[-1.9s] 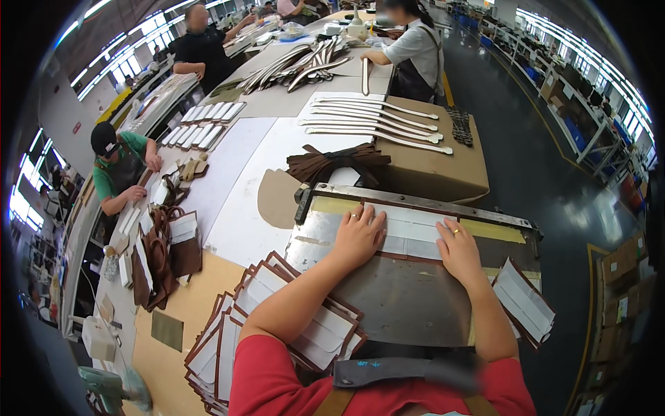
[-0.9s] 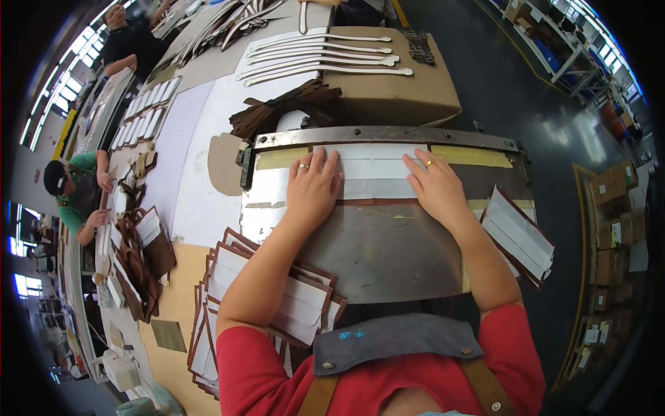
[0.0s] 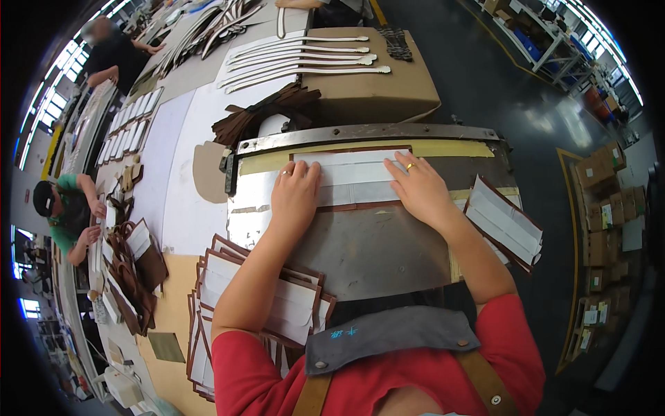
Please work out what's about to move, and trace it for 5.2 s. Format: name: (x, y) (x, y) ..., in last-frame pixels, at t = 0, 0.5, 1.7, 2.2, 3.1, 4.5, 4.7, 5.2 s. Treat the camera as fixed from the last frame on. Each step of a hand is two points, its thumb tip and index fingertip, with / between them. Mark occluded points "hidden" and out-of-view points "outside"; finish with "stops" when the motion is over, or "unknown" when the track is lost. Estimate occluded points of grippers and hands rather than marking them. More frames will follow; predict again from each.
brown panel with white lining: (351, 179) (355, 180) (353, 198) (345, 200) (357, 212) (350, 216) (350, 216) (351, 210)
left hand: (318, 180)/(314, 163) (314, 175)/(303, 154) (306, 156)/(305, 159) (310, 154)/(307, 154) (320, 159)/(318, 152) (326, 170)/(325, 156) (324, 169)/(325, 156) (313, 163)/(313, 152)
right hand: (395, 181)/(390, 159) (328, 162)/(318, 151) (342, 162)/(341, 160) (319, 153)/(322, 153) (347, 166)/(349, 166) (337, 170)/(339, 171) (337, 171)/(339, 171) (341, 168)/(344, 170)

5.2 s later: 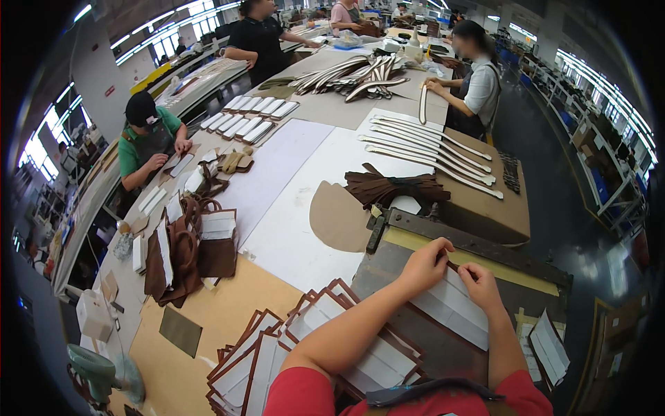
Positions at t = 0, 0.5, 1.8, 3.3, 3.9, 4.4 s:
brown panel with white lining: (454, 307) (448, 300) (447, 298) (441, 309) (438, 306) (437, 304)
left hand: (444, 258)/(448, 249) (437, 251)/(441, 242) (433, 245)/(436, 239) (445, 281)/(447, 278) stops
right hand: (460, 271)/(459, 272) (462, 272)/(462, 275) (469, 279)/(468, 282) (471, 294)/(468, 294) (474, 290)/(471, 283) (472, 135)/(466, 107)

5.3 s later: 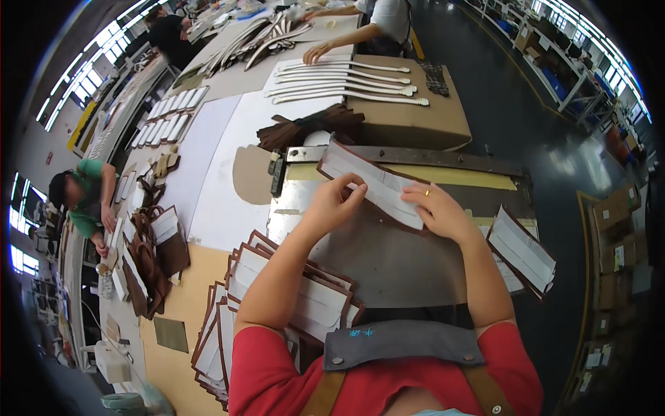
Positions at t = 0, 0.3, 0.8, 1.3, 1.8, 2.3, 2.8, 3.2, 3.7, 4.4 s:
brown panel with white lining: (376, 187) (389, 187) (390, 189) (390, 187) (391, 192) (388, 192) (385, 193) (389, 195) (389, 193) (522, 249)
left hand: (362, 188)/(358, 188) (346, 175)/(341, 174) (364, 200)/(356, 176) (364, 200)/(355, 176) (365, 202)/(356, 179) (363, 203)/(355, 182) (357, 189)/(348, 169) (360, 189)/(354, 168) (344, 180)/(331, 160) (336, 262)/(335, 231)
right hand: (418, 209)/(406, 199) (433, 191)/(420, 185) (424, 195)/(421, 179) (422, 194)/(417, 179) (423, 197)/(417, 182) (374, 177)/(369, 166) (375, 178)/(364, 171) (417, 181)/(414, 177) (440, 186)/(442, 172) (505, 255)/(507, 239)

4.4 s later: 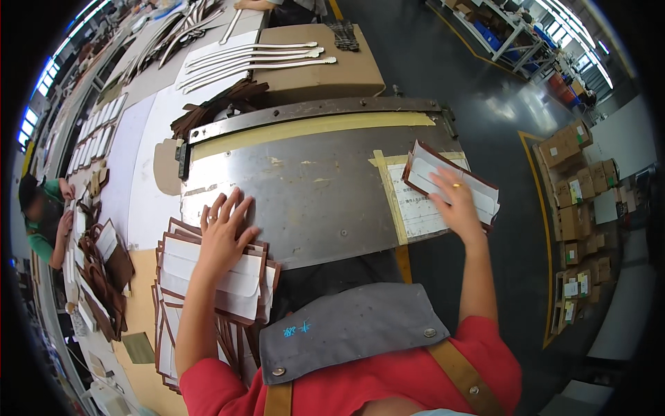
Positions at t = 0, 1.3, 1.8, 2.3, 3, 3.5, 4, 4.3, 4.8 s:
brown panel with white lining: (212, 275) (261, 174) (284, 152) (292, 147) (290, 148) (289, 152) (280, 152) (283, 154) (291, 163)
stack of brown and white panels: (218, 275) (233, 230) stops
left hand: (254, 230)/(247, 199) (225, 201)/(210, 174) (243, 269)/(229, 269) (265, 157)/(252, 139) (264, 159)/(258, 140) (262, 161)/(258, 144) (252, 151)/(240, 131) (253, 154)/(248, 138) (255, 142)/(247, 125)
right hand: (436, 194)/(434, 176) (315, 124)/(317, 122) (337, 109)/(338, 107) (341, 122)/(342, 117) (333, 145)/(329, 128) (334, 148)/(330, 132) (269, 138)/(261, 127) (290, 141)/(283, 132) (267, 131)/(270, 129)

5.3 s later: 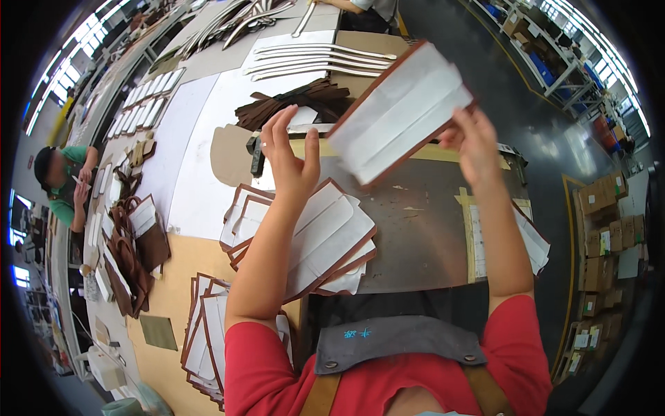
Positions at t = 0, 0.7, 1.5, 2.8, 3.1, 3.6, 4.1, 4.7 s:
brown panel with white lining: (400, 112) (368, 167) (371, 170) (374, 170) (375, 171) (375, 160) (378, 159) (541, 122)
left hand: (313, 131)/(297, 109) (344, 176)/(344, 155) (350, 178)/(347, 153) (334, 161)/(331, 143) (343, 173)/(335, 161) (359, 184)/(347, 163) (352, 180)/(346, 168) (330, 180)/(325, 162)
right hand: (455, 104)/(447, 108) (405, 171)/(403, 158) (407, 175)/(407, 154) (430, 157)/(429, 152) (373, 203)/(361, 193) (381, 202)/(368, 189) (375, 196)/(362, 183) (575, 167)/(579, 155)

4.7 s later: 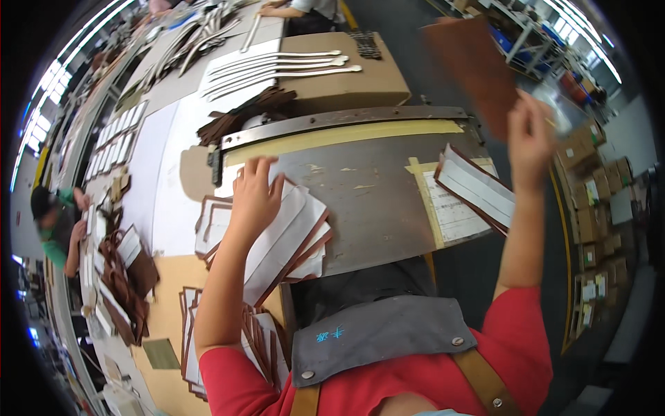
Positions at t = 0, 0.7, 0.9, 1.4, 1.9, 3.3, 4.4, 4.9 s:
brown panel with white lining: (473, 73) (484, 186) stops
brown panel with white lining: (276, 237) (268, 243) (267, 243) (311, 189) (329, 158) (317, 160) (306, 167) (322, 167)
brown panel with white lining: hidden hidden hidden (298, 256) (299, 216) (310, 245) stops
stack of brown and white panels: (265, 235) (265, 235) (265, 235) (252, 251) (243, 241) stops
left hand: (280, 177)/(274, 161) (249, 207)/(249, 188) (250, 210)/(248, 193) (231, 214)/(236, 199) (345, 220)/(343, 205) (297, 167)/(286, 149) (276, 162)/(267, 143) (279, 158)/(269, 139)
right hand: (518, 105)/(517, 92) (314, 193)/(309, 177) (292, 190)/(291, 183) (372, 127)/(368, 126) (379, 122)/(379, 119) (356, 155)/(351, 139) (290, 149)/(284, 141) (361, 147)/(364, 138)

